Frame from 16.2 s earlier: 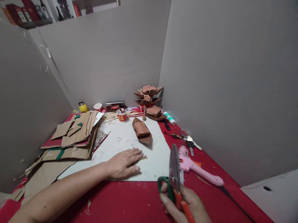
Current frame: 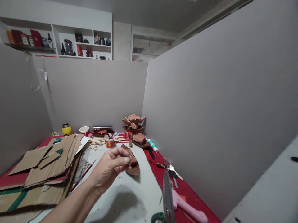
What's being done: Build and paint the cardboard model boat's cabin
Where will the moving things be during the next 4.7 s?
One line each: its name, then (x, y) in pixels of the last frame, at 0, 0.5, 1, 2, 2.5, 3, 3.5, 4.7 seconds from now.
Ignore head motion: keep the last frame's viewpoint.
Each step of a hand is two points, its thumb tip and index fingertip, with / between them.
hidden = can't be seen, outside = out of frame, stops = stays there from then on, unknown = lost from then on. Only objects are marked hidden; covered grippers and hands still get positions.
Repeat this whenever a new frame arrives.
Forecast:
scissors with green and orange handles: hidden (156, 168) (140, 159) (127, 162) stops
brown cardboard model boat: (132, 162) (132, 162) (132, 162) (125, 157) (109, 180) (102, 180) stops
small cardboard scrap: hidden hidden hidden (78, 130) (77, 135) (115, 155) (132, 166) hidden
left hand: (132, 158)/(128, 156) (108, 142)/(104, 140) (81, 130)/(77, 129) (81, 132)/(76, 130) (78, 136)/(71, 139) (114, 155)/(112, 154) (132, 165)/(136, 164) (144, 176)/(150, 178)

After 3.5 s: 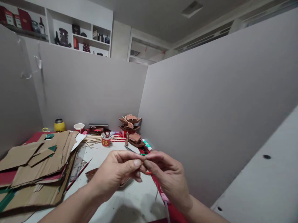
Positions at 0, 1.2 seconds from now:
left hand: (145, 160)/(147, 159) (156, 170)/(162, 172)
right hand: (146, 162)/(144, 160) (184, 193)/(187, 192)

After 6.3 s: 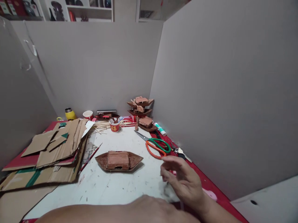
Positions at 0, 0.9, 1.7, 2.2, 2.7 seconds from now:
left hand: outside (117, 170)/(128, 143) (116, 168)/(127, 144) (108, 168)/(115, 143) (109, 170)/(111, 144)
right hand: (165, 171)/(163, 159) (162, 171)/(159, 157) (161, 172)/(156, 158) (159, 172)/(154, 159) (158, 171)/(152, 159)

